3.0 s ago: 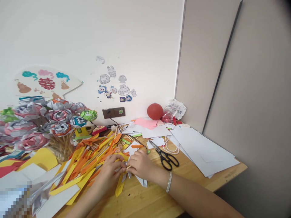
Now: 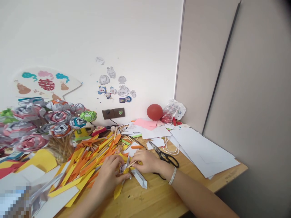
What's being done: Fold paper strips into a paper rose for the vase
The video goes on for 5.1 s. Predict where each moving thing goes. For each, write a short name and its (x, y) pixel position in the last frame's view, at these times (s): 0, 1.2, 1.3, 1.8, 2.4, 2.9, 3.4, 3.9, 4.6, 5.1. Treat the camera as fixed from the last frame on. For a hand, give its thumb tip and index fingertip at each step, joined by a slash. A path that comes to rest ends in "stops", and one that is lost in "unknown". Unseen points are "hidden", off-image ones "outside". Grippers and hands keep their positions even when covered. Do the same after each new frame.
yellow and white paper rose: (125, 168) (126, 167) (126, 167) (129, 168) (130, 169) (128, 175) (128, 175) (128, 177) (128, 177) (129, 182)
thin wooden stick: (131, 165) (131, 159) (131, 158) (127, 162) (129, 160) hidden hidden hidden hidden hidden
folded white paper strip: (140, 179) (140, 179) (140, 179) (140, 179) (140, 179) (136, 190) (135, 190) (138, 190) (141, 187) (128, 206)
left hand: (128, 174)/(124, 166) (127, 172)/(123, 165) (128, 172)/(124, 168) (123, 171)/(127, 164) (130, 172)/(131, 161) (127, 166)/(128, 167) (126, 166)/(127, 170) (127, 168)/(126, 173) (125, 168)/(124, 175) (127, 169)/(125, 176)
right hand: (133, 165)/(130, 167) (134, 159)/(132, 160) (133, 157)/(130, 158) (129, 162)/(127, 160) (131, 161)/(134, 162) (128, 167)/(132, 167) (127, 167)/(129, 166) (126, 169)/(131, 169) (133, 159)/(136, 163) (132, 163)/(136, 164)

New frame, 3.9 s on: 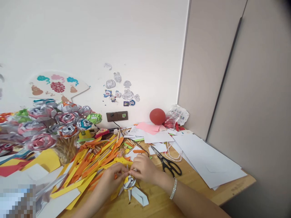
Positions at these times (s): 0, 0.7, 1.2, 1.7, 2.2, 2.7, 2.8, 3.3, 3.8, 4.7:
yellow and white paper rose: (130, 182) (130, 182) (130, 187) (127, 189) (128, 189) (129, 188) (130, 188) (132, 176) (131, 167) (131, 171)
folded white paper strip: (140, 196) (143, 193) (129, 213) outside stops
left hand: (129, 172)/(128, 177) (127, 172)/(126, 179) (128, 173)/(126, 181) (127, 179)/(120, 185) (125, 179)/(121, 188) (128, 176)/(126, 184) (127, 174)/(127, 180) (123, 173)/(127, 170) (122, 165)/(124, 170) (126, 165)/(126, 160)
right hand: (128, 173)/(132, 173) (135, 163)/(138, 167) (133, 167)/(138, 169) (132, 167)/(135, 168) (135, 163)/(137, 163) (143, 155)/(143, 157) (145, 154)/(144, 157) (147, 154)/(144, 156) (136, 155)/(135, 157) (132, 161)/(132, 162)

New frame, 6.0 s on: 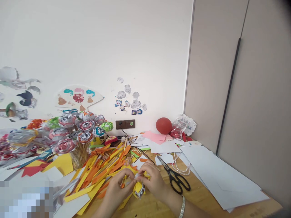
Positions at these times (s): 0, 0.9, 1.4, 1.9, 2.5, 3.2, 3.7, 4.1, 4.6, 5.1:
yellow and white paper rose: (139, 188) (139, 198) (137, 197) (137, 196) (136, 196) (137, 187) (141, 186) (140, 187) (138, 188) (137, 185)
left hand: (137, 178)/(133, 181) (140, 187)/(134, 187) (139, 186)/(137, 189) (137, 181)/(136, 184) (137, 182)/(133, 186) (133, 175)/(131, 180) (139, 179)/(137, 179) (140, 178)/(136, 179) (139, 177)/(134, 178) (136, 178)/(134, 180)
right hand: (136, 177)/(138, 177) (137, 187)/(139, 183) (137, 188)/(138, 186) (137, 186)/(137, 185) (139, 185)/(131, 187) (144, 171)/(136, 170) (139, 176)/(139, 173) (138, 176)/(139, 174) stops

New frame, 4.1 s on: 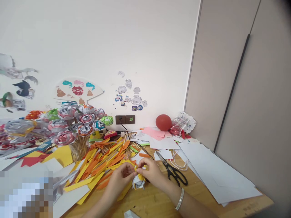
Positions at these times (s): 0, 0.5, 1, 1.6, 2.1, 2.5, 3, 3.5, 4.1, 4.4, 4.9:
yellow and white paper rose: (139, 180) (137, 181) (136, 178) (138, 183) (141, 187) (142, 187) (141, 185) (139, 186) (140, 189) stops
left hand: (139, 172)/(135, 172) (138, 171)/(133, 172) (135, 172)/(133, 174) (137, 172)/(132, 175) (140, 176)/(133, 177) (141, 177)/(133, 177) (141, 175)/(134, 179) (136, 177)/(135, 181) (140, 173)/(136, 179) (139, 174)/(135, 177) (139, 172)/(135, 176)
right hand: (137, 170)/(138, 168) (136, 171)/(138, 169) (137, 170)/(138, 170) (136, 171)/(137, 170) (136, 175)/(138, 173) (137, 177)/(138, 175) (139, 174)/(139, 175) (139, 175)/(137, 176) (139, 179)/(137, 178) stops

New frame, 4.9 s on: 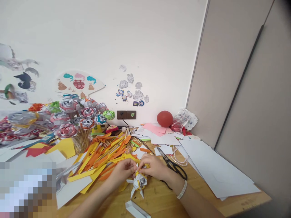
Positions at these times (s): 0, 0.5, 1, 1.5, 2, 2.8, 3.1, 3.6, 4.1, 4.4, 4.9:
yellow and white paper rose: (140, 181) (138, 179) (137, 176) (137, 176) (137, 179) (136, 179) (136, 179) (133, 170) stops
thin wooden stick: hidden hidden hidden hidden hidden hidden hidden hidden hidden (149, 152) (154, 156)
left hand: (140, 166)/(135, 170) (139, 163)/(134, 167) (138, 161)/(133, 165) (138, 161)/(133, 165) (139, 163)/(133, 167) (138, 163)/(132, 167) (138, 163)/(132, 167) (132, 157)/(128, 162) (132, 158)/(131, 161) (134, 161)/(134, 157) (136, 175)/(136, 168)
right hand: (138, 172)/(137, 172) (137, 170)/(134, 171) (138, 169)/(133, 166) (141, 169)/(134, 171) (144, 172)/(133, 174) (143, 172)/(131, 176) (143, 173)/(132, 177) (141, 171)/(130, 167) (152, 155)/(145, 155) (154, 154)/(150, 156) (159, 150)/(156, 152)

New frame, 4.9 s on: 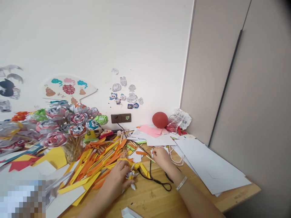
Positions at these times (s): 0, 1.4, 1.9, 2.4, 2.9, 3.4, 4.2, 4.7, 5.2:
yellow and white paper rose: (130, 176) (132, 174) (133, 175) (133, 174) (133, 174) (133, 175) (132, 168) (133, 169) (132, 166)
thin wooden stick: (151, 159) (135, 166) (135, 165) (135, 165) (135, 167) (134, 167) hidden hidden hidden
left hand: (132, 180)/(132, 173) (133, 180)/(136, 168) (133, 180)/(136, 167) (132, 180)/(134, 161) (132, 179)/(133, 160) (132, 179)/(134, 159) (132, 173)/(131, 165) (131, 173)/(133, 167) (128, 166)/(127, 161)
right hand: (155, 152)/(152, 155) (136, 167)/(135, 169) (135, 166)/(136, 167) (134, 167)/(134, 166) (134, 168)/(135, 168) (137, 168)/(136, 170) (140, 156)/(136, 161) (135, 163)/(134, 163) (138, 162)/(135, 162)

